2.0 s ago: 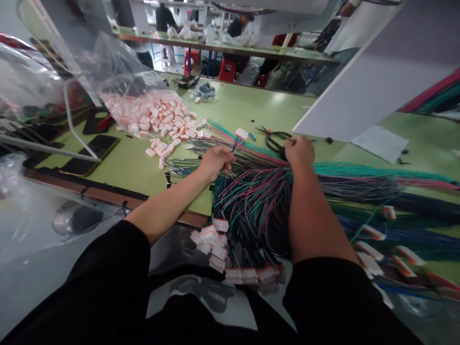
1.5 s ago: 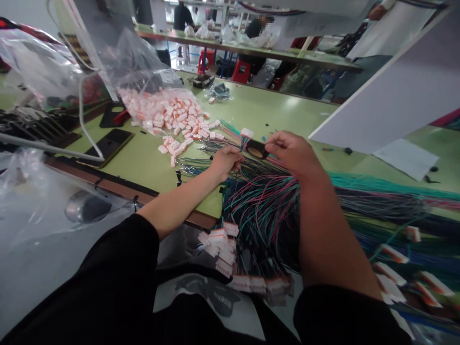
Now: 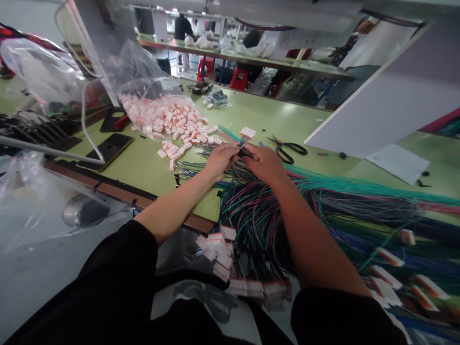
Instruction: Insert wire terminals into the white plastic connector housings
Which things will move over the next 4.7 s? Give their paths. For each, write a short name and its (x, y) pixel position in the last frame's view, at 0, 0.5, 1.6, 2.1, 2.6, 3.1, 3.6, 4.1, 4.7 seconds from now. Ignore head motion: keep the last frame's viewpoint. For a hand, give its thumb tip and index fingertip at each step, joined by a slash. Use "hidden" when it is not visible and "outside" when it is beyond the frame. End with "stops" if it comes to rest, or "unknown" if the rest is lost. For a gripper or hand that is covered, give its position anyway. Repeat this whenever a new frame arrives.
black tape roll: (247, 153) (232, 146) hidden hidden hidden (298, 170) stops
white connector with wires: (248, 132) (258, 139) (254, 139) (243, 137) (232, 135) (228, 177) (221, 232) stops
left hand: (237, 149)/(235, 154) (248, 156)/(241, 159) (241, 155)/(240, 160) unknown
right hand: (242, 156)/(236, 153) (240, 152)/(233, 149) (238, 157)/(237, 161) (230, 161)/(233, 168) (270, 153)/(269, 161) (214, 181)/(214, 181) (215, 182)/(214, 185) (200, 183)/(199, 185) (206, 182)/(205, 187)

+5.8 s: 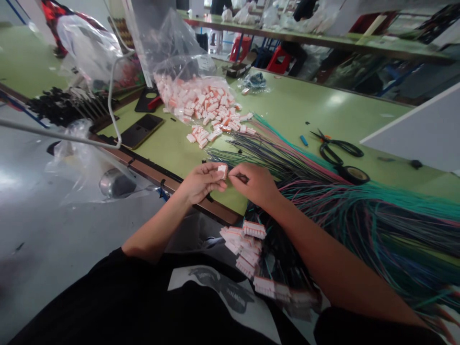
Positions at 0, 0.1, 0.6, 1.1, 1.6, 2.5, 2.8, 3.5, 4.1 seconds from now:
white connector housing: (222, 172) (222, 172) (221, 179) (222, 175) (223, 175) (223, 172) (223, 174) (226, 185) (223, 177)
dark green wire: (230, 173) (229, 174) (235, 188) (236, 183) hidden hidden hidden hidden hidden
blue wire: hidden hidden hidden (241, 166) (238, 167) (232, 176) (231, 177) (239, 191) hidden
olive wire: hidden hidden hidden hidden hidden hidden hidden (256, 164) (234, 174)
left hand: (226, 174)/(226, 168) (226, 175)/(226, 168) (222, 182)/(228, 174) (225, 179)/(227, 171) (225, 178)/(228, 168) (227, 177)/(227, 165) (230, 178)/(226, 167) (230, 191)/(234, 181) (228, 182)/(228, 171)
right hand: (232, 176)/(230, 182) (230, 177)/(228, 182) (249, 172)/(247, 176) (246, 168)/(242, 169) (245, 167)/(241, 168) (237, 176)/(237, 183) (235, 176)/(236, 183) (264, 167)/(261, 172) (232, 174)/(225, 176)

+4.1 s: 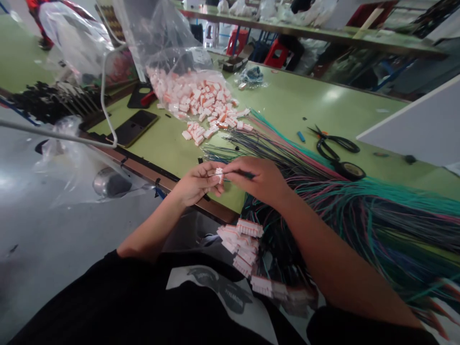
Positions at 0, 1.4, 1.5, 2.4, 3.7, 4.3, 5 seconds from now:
white connector housing: (219, 175) (218, 175) (219, 175) (222, 190) (219, 171) stops
gray wire: hidden hidden hidden (277, 157) (296, 143) (230, 172) (227, 174)
left hand: (224, 180)/(225, 169) (225, 181)/(223, 169) (224, 180)/(223, 169) (224, 196)/(229, 185) (223, 176)/(224, 165) (222, 176)/(223, 164) (226, 178)/(224, 167)
right hand: (228, 172)/(222, 174) (228, 179)/(228, 183) (230, 178)/(231, 182) (283, 165)/(276, 164) (287, 142)/(279, 143) (237, 171)/(232, 175) (229, 174)/(229, 180)

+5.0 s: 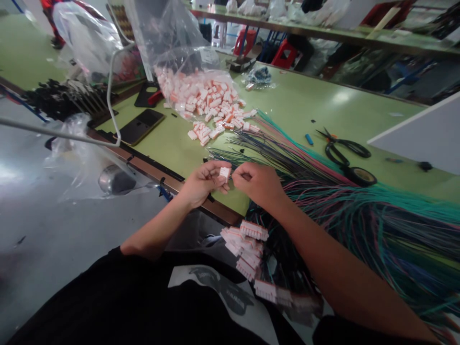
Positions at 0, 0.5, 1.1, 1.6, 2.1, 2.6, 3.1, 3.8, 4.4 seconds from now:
black wire: hidden hidden hidden hidden (275, 160) (282, 160) (253, 157) (236, 173) (232, 172)
right hand: (235, 176)/(234, 181) (232, 176)/(232, 182) (282, 162)/(276, 166) (278, 163)/(274, 166) (279, 161)/(276, 162) (290, 162)/(282, 163) (255, 160)/(251, 158) (241, 176)/(239, 179) (236, 172)/(232, 177)

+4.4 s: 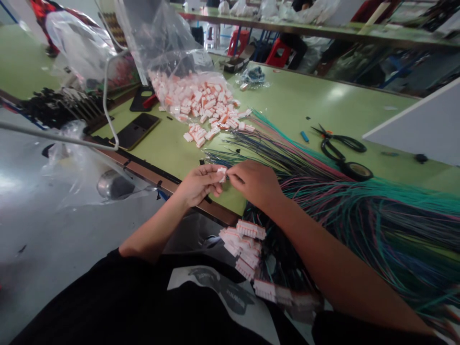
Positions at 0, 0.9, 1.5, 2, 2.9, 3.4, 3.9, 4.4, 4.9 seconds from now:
white connector housing: (221, 173) (223, 176) (223, 178) (222, 175) (222, 175) (222, 174) (224, 178) (225, 181) (226, 183)
gray wire: hidden hidden (302, 150) (283, 156) (234, 173) (231, 174) (232, 176) hidden hidden
left hand: (228, 175)/(226, 171) (228, 181)/(227, 172) (228, 182)/(228, 173) (228, 180)/(227, 170) (227, 179)/(227, 169) (227, 178)/(227, 170) (233, 183)/(228, 173) (233, 187)/(229, 178) (233, 187)/(231, 178)
right hand: (232, 172)/(228, 177) (269, 153)/(264, 155) (304, 152)/(294, 152) unknown

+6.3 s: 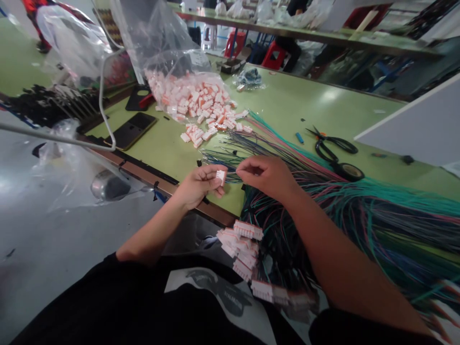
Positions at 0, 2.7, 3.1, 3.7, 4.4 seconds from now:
teal wire: hidden (311, 146) (390, 127) (235, 169) (232, 177)
right hand: (239, 172)/(236, 176) (337, 132)/(328, 138) (395, 121)/(372, 123) (237, 170)/(233, 171) (238, 176)/(236, 180)

